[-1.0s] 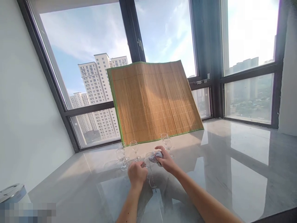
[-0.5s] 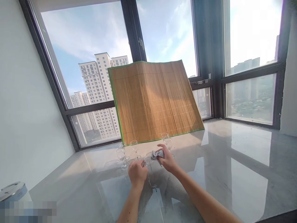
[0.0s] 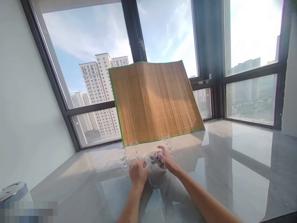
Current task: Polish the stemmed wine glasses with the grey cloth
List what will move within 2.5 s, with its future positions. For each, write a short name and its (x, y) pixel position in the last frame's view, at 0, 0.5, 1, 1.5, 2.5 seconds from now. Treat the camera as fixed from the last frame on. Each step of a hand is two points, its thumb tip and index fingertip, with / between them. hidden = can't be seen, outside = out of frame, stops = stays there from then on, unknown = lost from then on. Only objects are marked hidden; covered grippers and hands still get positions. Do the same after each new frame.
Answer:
left hand: (142, 168)/(145, 168) (141, 168)/(146, 167) (146, 169)/(151, 169) (140, 170)/(146, 166) (148, 162)/(148, 158)
right hand: (158, 155)/(157, 148) (156, 157)/(155, 150) (160, 153)/(161, 147) (157, 164)/(151, 151) (157, 158)/(158, 150)

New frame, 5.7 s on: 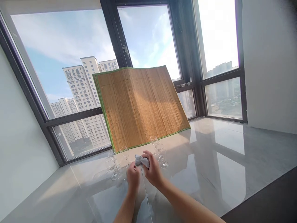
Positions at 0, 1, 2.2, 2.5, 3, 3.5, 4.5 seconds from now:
grey cloth: (142, 161) (139, 160) (139, 156) (136, 163) (135, 163) (141, 154) (135, 164)
stemmed wine glass: (112, 167) (115, 166) (133, 163) (133, 165) (132, 164) (124, 160) (126, 165)
right hand: (146, 163)/(143, 153) (141, 160)/(141, 151) (141, 158)/(140, 150) (137, 165)/(137, 156) (136, 165)/(137, 154) (140, 156)/(143, 150) (136, 165)/(140, 151)

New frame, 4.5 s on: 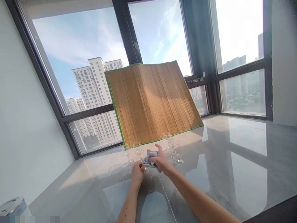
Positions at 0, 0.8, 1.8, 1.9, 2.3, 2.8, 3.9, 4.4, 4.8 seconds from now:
grey cloth: (150, 158) (153, 160) (159, 156) (159, 156) (159, 156) (154, 155) (150, 154) (155, 150) (153, 153)
stemmed wine glass: (141, 159) (153, 150) (159, 145) stops
stemmed wine glass: (138, 151) (138, 151) (138, 151) (138, 151) (140, 154) (140, 155) (146, 153) (148, 158) (148, 157)
left hand: (145, 165)/(146, 169) (140, 165)/(143, 158) (147, 166)/(147, 163) (148, 167)/(147, 164) (142, 162)/(141, 167) (143, 162)/(138, 158) (143, 162)/(143, 163) (140, 164)/(143, 162) (140, 163)/(143, 159)
right hand: (152, 159)/(154, 146) (155, 159)/(158, 148) (160, 155)/(164, 148) (160, 155)/(164, 148) (160, 154)/(164, 147) (156, 158)/(155, 144) (151, 158)/(150, 145) (156, 152)/(155, 143) (154, 155)/(154, 146)

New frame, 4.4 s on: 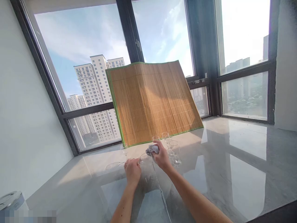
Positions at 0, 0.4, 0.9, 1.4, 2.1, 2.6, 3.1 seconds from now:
grey cloth: (153, 150) (151, 153) (148, 154) (151, 154) (150, 155) (149, 157) (148, 158)
right hand: (153, 152)/(153, 143) (152, 155)/(153, 146) (150, 162)/(147, 145) (153, 155)/(153, 145) (150, 155)/(153, 147) (151, 152)/(153, 149) (149, 161)/(151, 149)

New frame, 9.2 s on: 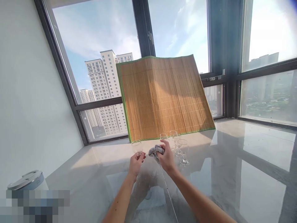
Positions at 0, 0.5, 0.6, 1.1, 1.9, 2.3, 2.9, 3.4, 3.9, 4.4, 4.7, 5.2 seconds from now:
grey cloth: (156, 151) (152, 159) (152, 157) (203, 130) (196, 140) (197, 141) stops
stemmed wine glass: (167, 149) (167, 149) (167, 149) (167, 149) (167, 149) (167, 149) (167, 149) (167, 149) (167, 149) (168, 150) (164, 154) (135, 154)
stemmed wine glass: (138, 149) (132, 153) (133, 151) (155, 162) (166, 156) (168, 156) (169, 156) (151, 154) (134, 147) stops
left hand: (144, 153)/(146, 155) (141, 151)/(142, 156) (141, 152)/(141, 158) (162, 166)/(160, 170) (173, 163)/(172, 159) (151, 155)/(152, 159) (176, 174)/(177, 162) (158, 164)/(159, 166) (144, 159)/(140, 156) (177, 168)/(174, 157) (173, 171)/(170, 168) (147, 165)/(141, 160)
right hand: (158, 151)/(159, 142) (153, 161)/(152, 147) (153, 158)/(153, 145) (203, 133)/(208, 121) (200, 143)/(198, 132) (200, 144)/(198, 133) stops

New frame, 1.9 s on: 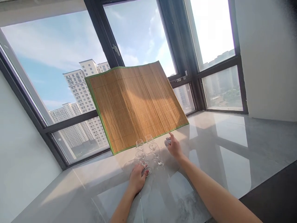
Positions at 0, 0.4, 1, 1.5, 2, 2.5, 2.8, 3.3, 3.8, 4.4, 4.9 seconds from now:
grey cloth: (168, 142) (169, 142) (169, 144) (169, 144) (169, 145) (168, 145) (169, 145) (169, 144) (165, 157) (156, 167) (160, 161)
stemmed wine glass: (155, 154) (155, 154) (155, 154) (155, 154) (155, 154) (155, 154) (155, 154) (155, 154) (155, 154) (148, 168) (113, 171)
stemmed wine glass: (142, 155) (142, 155) (142, 155) (142, 155) (142, 155) (141, 158) (135, 165) (110, 170) stops
stemmed wine glass: (142, 164) (144, 164) (142, 165) (126, 166) (110, 163) stops
left hand: (148, 171)/(149, 166) (126, 168)/(128, 171) (148, 181)/(150, 169) (133, 176)/(136, 177) (123, 172)/(120, 169) (151, 174)/(150, 163) (145, 180)/(145, 176) (125, 179)/(120, 174) (147, 180)/(148, 176) (152, 184)/(151, 170) (128, 182)/(125, 184)
right hand: (171, 144)/(168, 133) (172, 145)/(169, 134) (172, 145)/(169, 134) (172, 145)/(169, 135) (172, 145)/(169, 135) (171, 146)/(168, 136) (171, 145)/(169, 136) (171, 146)/(169, 135) (165, 155)/(163, 144) (157, 166)/(154, 154) (161, 159)/(160, 146)

